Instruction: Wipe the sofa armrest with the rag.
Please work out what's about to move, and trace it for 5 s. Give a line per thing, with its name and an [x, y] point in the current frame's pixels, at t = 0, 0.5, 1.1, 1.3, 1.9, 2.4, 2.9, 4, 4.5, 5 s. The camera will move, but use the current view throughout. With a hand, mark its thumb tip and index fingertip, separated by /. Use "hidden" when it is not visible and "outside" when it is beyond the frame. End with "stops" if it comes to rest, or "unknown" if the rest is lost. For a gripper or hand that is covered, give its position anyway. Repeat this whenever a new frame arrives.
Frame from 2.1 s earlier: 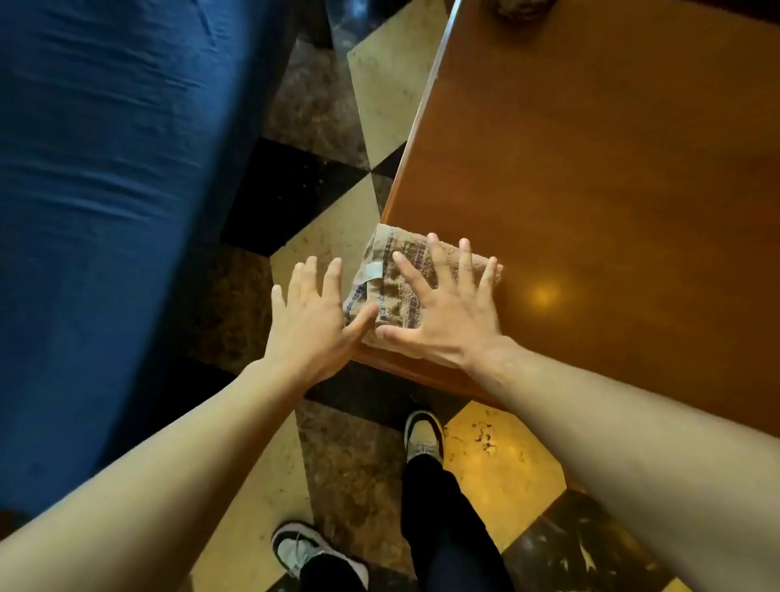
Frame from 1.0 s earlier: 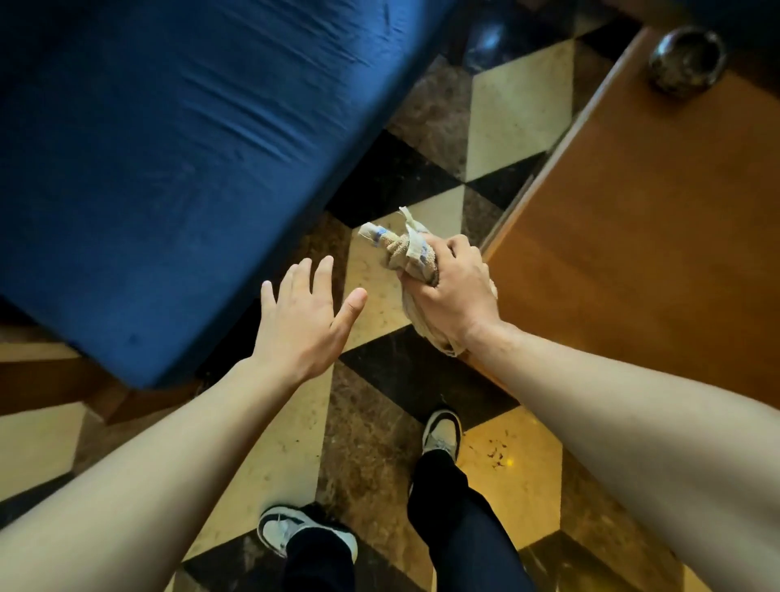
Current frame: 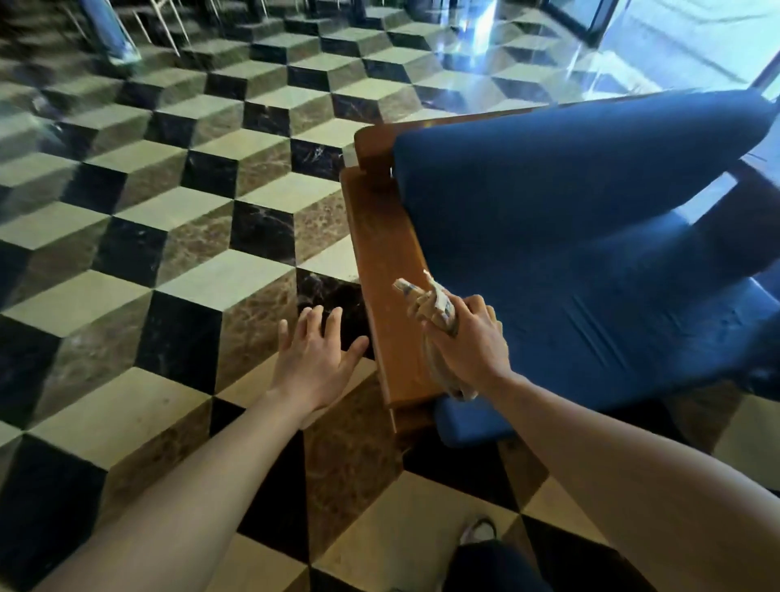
beige striped rag: [441, 325] [408, 231] [395, 210] [393, 222] [375, 216] [383, 236] [414, 237] [383, 259] [428, 263] [374, 267]
left hand: [364, 330]/[336, 304] [358, 224]/[339, 215] [351, 210]/[353, 204] [346, 207]/[356, 200] [361, 200]/[369, 193] [355, 200]/[363, 198] [391, 216]/[402, 213] stops
right hand: [425, 318]/[437, 293] [401, 220]/[410, 218] [387, 199]/[400, 198] [383, 202]/[403, 206] [352, 225]/[364, 209] [359, 246]/[376, 224] [395, 228]/[418, 226] [362, 252]/[388, 253] [430, 242]/[434, 269] [357, 260]/[380, 259]

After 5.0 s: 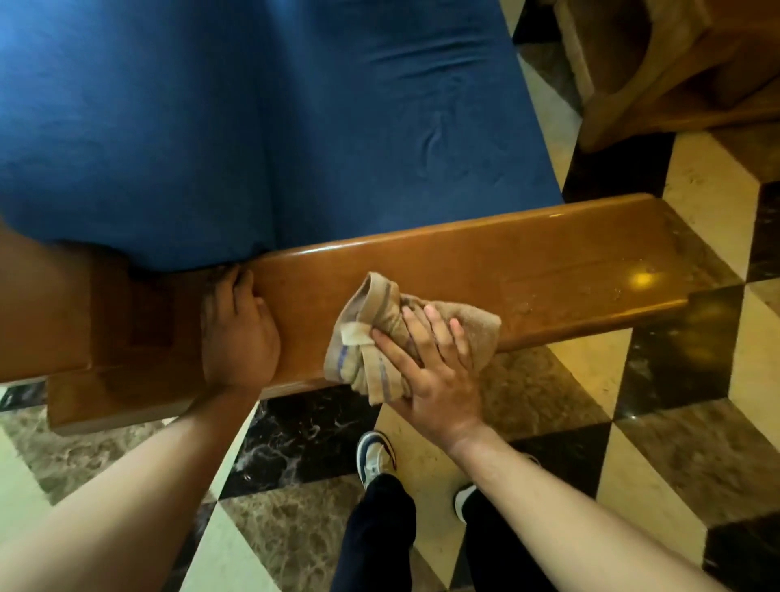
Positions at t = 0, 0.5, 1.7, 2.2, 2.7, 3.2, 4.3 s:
beige striped rag: [405, 337] [486, 243] [658, 238] [495, 251] [578, 206] [550, 269] [685, 206]
left hand: [252, 303]/[241, 278] [406, 252]/[401, 240] [413, 235]/[398, 233] [411, 236]/[398, 233] [410, 235]/[398, 233] [414, 232]/[399, 233] [648, 200]/[607, 176]
right hand: [380, 374]/[383, 325] [436, 258]/[455, 215] [646, 219]/[635, 234] [456, 279]/[464, 230] [545, 185]/[560, 196] [512, 311]/[525, 263] [682, 221]/[682, 168]

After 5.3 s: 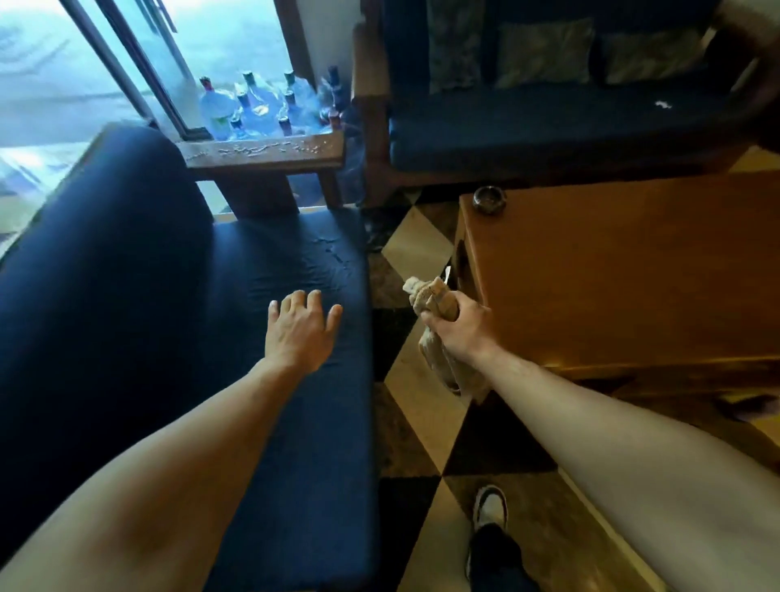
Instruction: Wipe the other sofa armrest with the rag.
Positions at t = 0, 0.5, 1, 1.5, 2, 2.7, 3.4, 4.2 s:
beige striped rag: [436, 320] [370, 185] [297, 110] [266, 92] [214, 101] [182, 142] [195, 151] [207, 164]
left hand: [334, 309]/[313, 297] [279, 203]/[254, 196] [240, 135]/[226, 140] [218, 111]/[203, 117] [174, 115]/[157, 116] [147, 134]/[134, 127] [162, 133]/[152, 128] [158, 140]/[157, 136]
right hand: [422, 311]/[431, 301] [350, 171]/[356, 169] [281, 100]/[292, 104] [251, 81]/[258, 89] [202, 96]/[211, 104] [167, 139]/[179, 138] [179, 159]/[186, 151] [196, 181]/[192, 168]

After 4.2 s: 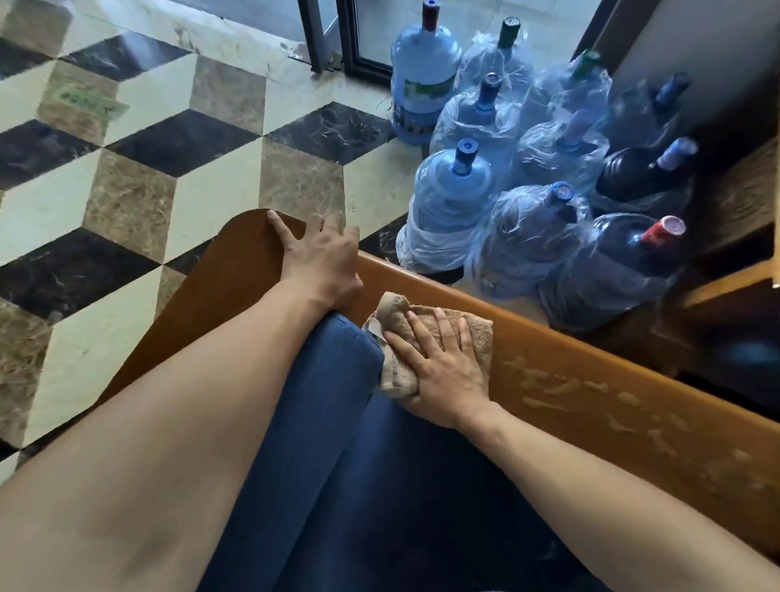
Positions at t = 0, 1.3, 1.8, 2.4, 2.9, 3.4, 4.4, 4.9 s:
beige striped rag: [427, 344] [481, 385] [494, 305] [534, 405] [532, 335] [580, 443] [609, 476] [725, 446]
left hand: [348, 269]/[347, 244] [456, 288]/[442, 287] [456, 276]/[441, 291] [457, 281]/[439, 292] [454, 279]/[438, 286] [501, 301]/[485, 298] [545, 338]/[544, 335] [547, 340]/[544, 333]
right hand: [391, 391]/[389, 332] [453, 414]/[458, 361] [486, 289]/[497, 300] [498, 433]/[516, 390] [516, 320]/[534, 319] [560, 481]/[564, 425] [597, 506]/[603, 461] [692, 435]/[751, 412]

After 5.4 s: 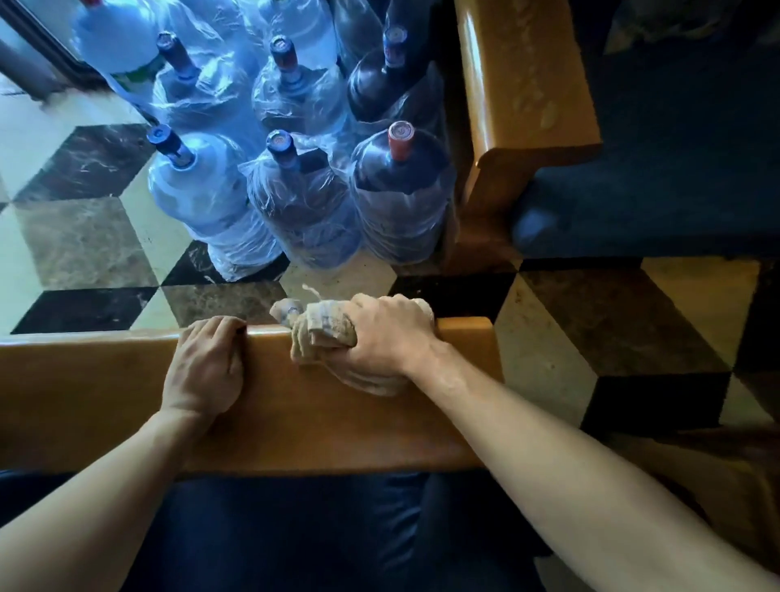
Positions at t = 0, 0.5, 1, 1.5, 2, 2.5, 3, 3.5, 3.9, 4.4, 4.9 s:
beige striped rag: [344, 339] [457, 323] [482, 450] [414, 319] [260, 419] [479, 422] [543, 216] [688, 1] outside outside outside
left hand: [233, 348]/[242, 331] [230, 345]/[235, 335] [231, 342]/[234, 338] [233, 340]/[244, 329] [127, 403]/[142, 388] [423, 305]/[420, 290] [461, 206]/[441, 201] [548, 86]/[499, 80] outside/[473, 6] outside outside
right hand: [321, 353]/[342, 317] [434, 308]/[443, 307] [456, 444]/[506, 432] [387, 309]/[427, 304] [250, 476]/[234, 415] [522, 421]/[481, 406] [564, 233]/[536, 192] outside outside outside outside

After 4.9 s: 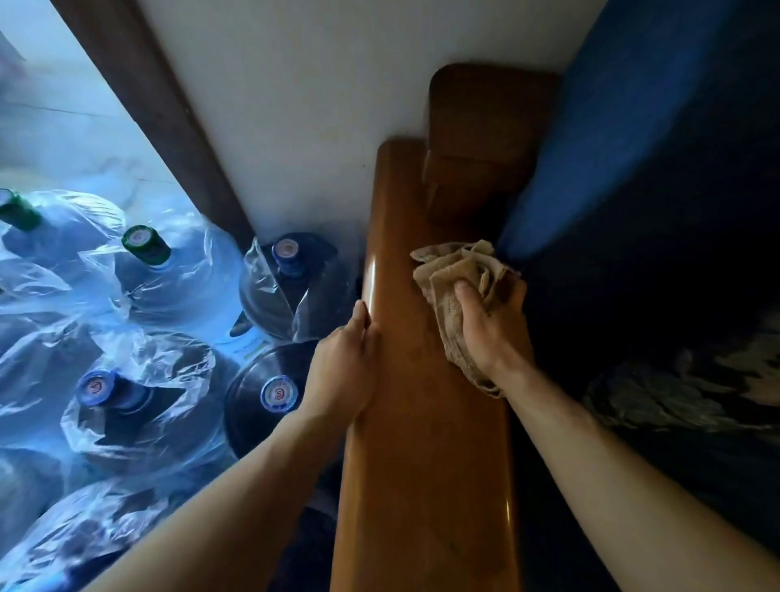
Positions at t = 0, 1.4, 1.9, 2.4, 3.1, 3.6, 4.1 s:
beige striped rag: [466, 305] [393, 306] [484, 341] [367, 381] [484, 434] [353, 472] [481, 484]
left hand: [374, 321]/[363, 296] [284, 331]/[312, 349] [333, 371]/[359, 397] [265, 365]/[294, 381] [314, 438]/[347, 464] [238, 476]/[267, 475] [296, 499]/[318, 486]
right hand: [456, 275]/[486, 259] [337, 349]/[358, 300] [465, 348]/[499, 321] [312, 449]/[326, 384] [469, 471]/[517, 417] [329, 562]/[317, 497] [478, 539]/[505, 487]

